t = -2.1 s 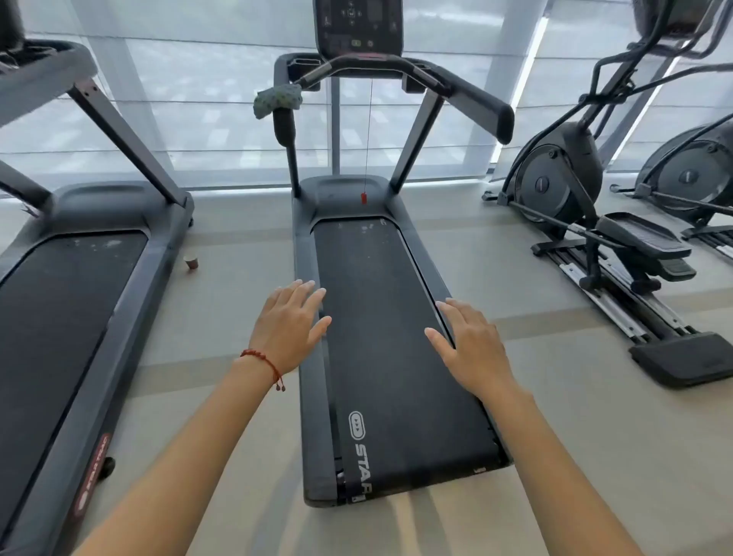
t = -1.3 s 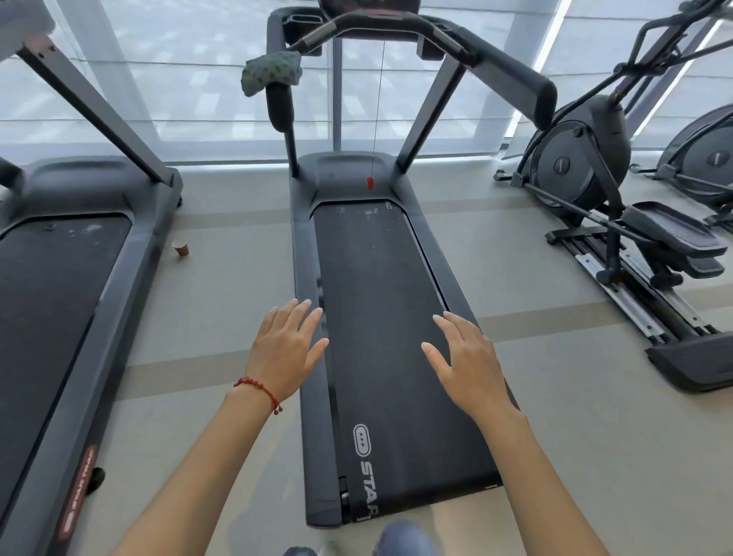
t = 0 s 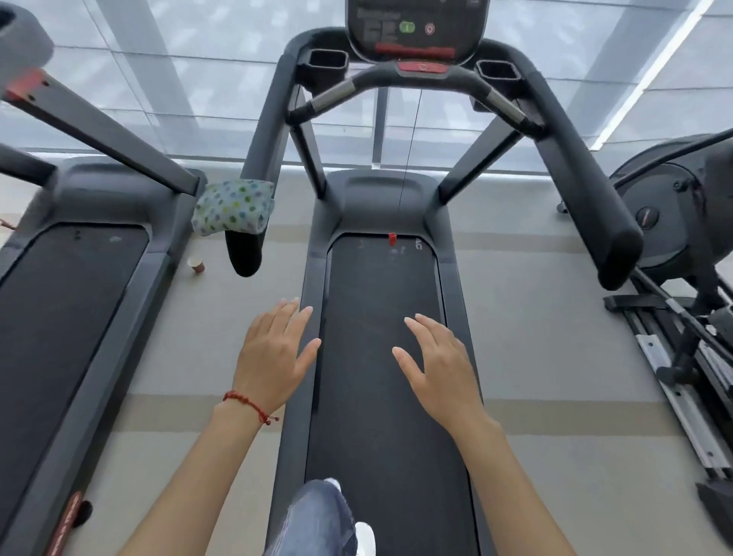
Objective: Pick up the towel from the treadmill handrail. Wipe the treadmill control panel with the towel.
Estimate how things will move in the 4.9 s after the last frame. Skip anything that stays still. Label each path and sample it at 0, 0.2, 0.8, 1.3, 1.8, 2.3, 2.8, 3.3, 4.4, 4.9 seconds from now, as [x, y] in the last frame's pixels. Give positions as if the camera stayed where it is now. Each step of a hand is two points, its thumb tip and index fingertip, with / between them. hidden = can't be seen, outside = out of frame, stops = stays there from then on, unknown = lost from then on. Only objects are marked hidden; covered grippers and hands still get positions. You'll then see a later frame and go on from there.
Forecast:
polka-dot towel: [234, 206] [234, 206] [234, 206] [235, 208] [248, 204] [241, 207] [258, 205] [363, 149] [422, 18] outside
left hand: [313, 335]/[301, 318] [286, 290]/[274, 276] [227, 226]/[212, 236] [220, 240]/[201, 252] [221, 239]/[202, 244] [207, 251]/[189, 253] [213, 215]/[199, 212] [318, 154]/[307, 150] [413, 19]/[411, 18] outside
right hand: [397, 346]/[407, 318] [370, 297]/[378, 270] [283, 195]/[286, 182] [247, 192]/[262, 199] [268, 205]/[277, 210] [254, 203]/[257, 205] [273, 204]/[268, 203] [376, 154]/[371, 149] [429, 12]/[425, 26] outside/[420, 5]

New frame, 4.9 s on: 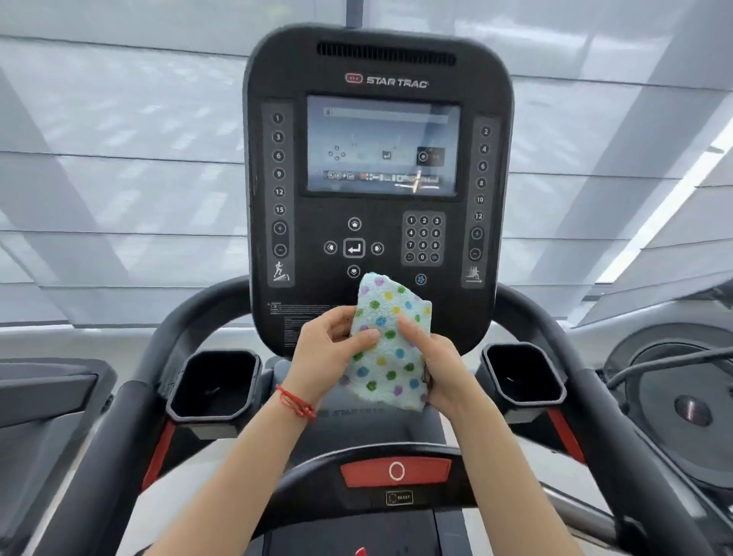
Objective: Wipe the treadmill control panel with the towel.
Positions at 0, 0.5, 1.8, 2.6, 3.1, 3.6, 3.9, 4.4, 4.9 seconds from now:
polka-dot towel: [389, 340] [398, 199] [375, 131] [328, 145] [441, 150] [315, 160] [271, 134] [284, 203] [413, 210]
left hand: [378, 334]/[372, 311] [323, 212]/[310, 192] [294, 206]/[284, 173] [293, 205]/[283, 175] [292, 207]/[283, 175] [289, 212]/[278, 179] [278, 237]/[263, 201] [279, 247]/[260, 210] [280, 240]/[270, 205]
right hand: [395, 323]/[379, 330] [395, 179]/[401, 181] [364, 118]/[404, 115] [324, 138]/[354, 128] [440, 135]/[472, 143] [308, 148]/[339, 144] [261, 117]/[294, 106] [277, 196]/[310, 187] [407, 197]/[435, 209]

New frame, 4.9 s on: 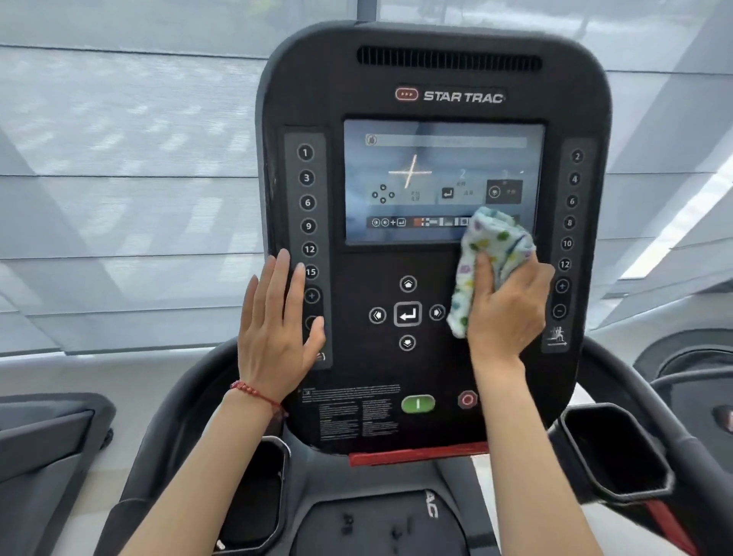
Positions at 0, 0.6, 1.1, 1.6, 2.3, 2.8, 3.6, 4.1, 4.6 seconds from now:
polka-dot towel: [486, 261] [440, 293] [399, 326] [539, 339] [566, 238] [571, 112] [540, 320] [491, 390] [445, 455]
left hand: [312, 307]/[297, 263] [310, 310]/[293, 267] [319, 336]/[306, 293] [332, 350]/[317, 308] [440, 324]/[431, 281] [439, 327]/[429, 283] [438, 330]/[429, 287] [394, 386]/[381, 339] [346, 477]/[318, 427]
right hand: [481, 248]/[513, 258] [439, 282]/[470, 282] [395, 321]/[424, 313] [537, 331]/[563, 341] [569, 225]/[590, 230] [581, 91]/[613, 74] [546, 310]/[557, 317] [477, 365]/[493, 360] [427, 428]/[442, 417]

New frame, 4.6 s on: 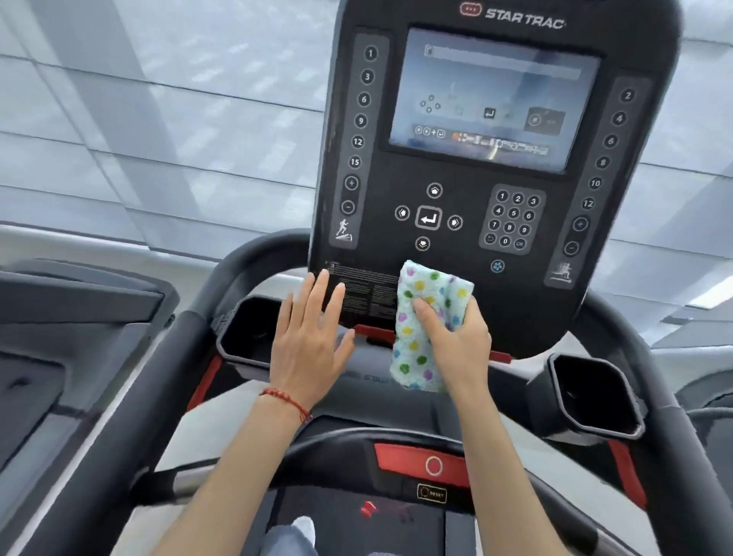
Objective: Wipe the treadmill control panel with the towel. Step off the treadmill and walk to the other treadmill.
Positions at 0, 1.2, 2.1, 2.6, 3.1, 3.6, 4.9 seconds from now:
polka-dot towel: [427, 324] outside hidden hidden hidden hidden hidden
left hand: [346, 323]/[334, 284] outside unknown
right hand: [418, 299]/[434, 298] outside unknown

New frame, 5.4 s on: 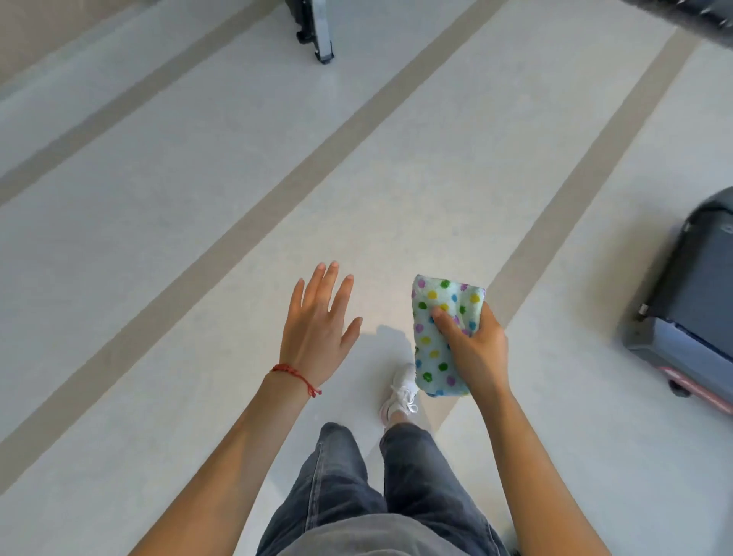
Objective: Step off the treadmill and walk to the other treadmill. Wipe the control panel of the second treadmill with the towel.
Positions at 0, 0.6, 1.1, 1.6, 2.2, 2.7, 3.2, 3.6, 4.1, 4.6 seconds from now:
polka-dot towel: [444, 334] [589, 176] [630, 70] [720, 20] outside outside outside outside outside outside
left hand: [351, 318]/[342, 281] [517, 140]/[510, 126] [571, 36]/[569, 28] outside outside outside outside outside outside outside
right hand: [440, 306]/[451, 304] [592, 153]/[596, 162] [637, 51]/[642, 61] [729, 2]/[732, 12] outside outside outside outside outside outside

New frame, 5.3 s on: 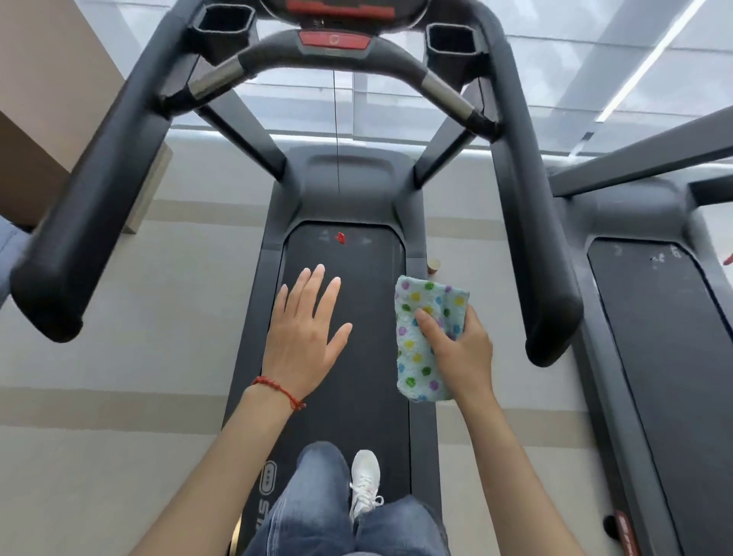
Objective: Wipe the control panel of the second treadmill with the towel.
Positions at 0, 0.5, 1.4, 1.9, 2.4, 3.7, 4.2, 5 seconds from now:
polka-dot towel: [428, 337] [393, 166] outside outside outside outside outside outside
left hand: [344, 317]/[332, 280] [326, 157]/[315, 131] outside outside outside outside outside outside
right hand: [420, 310]/[433, 306] [383, 144]/[397, 143] outside outside outside outside outside outside

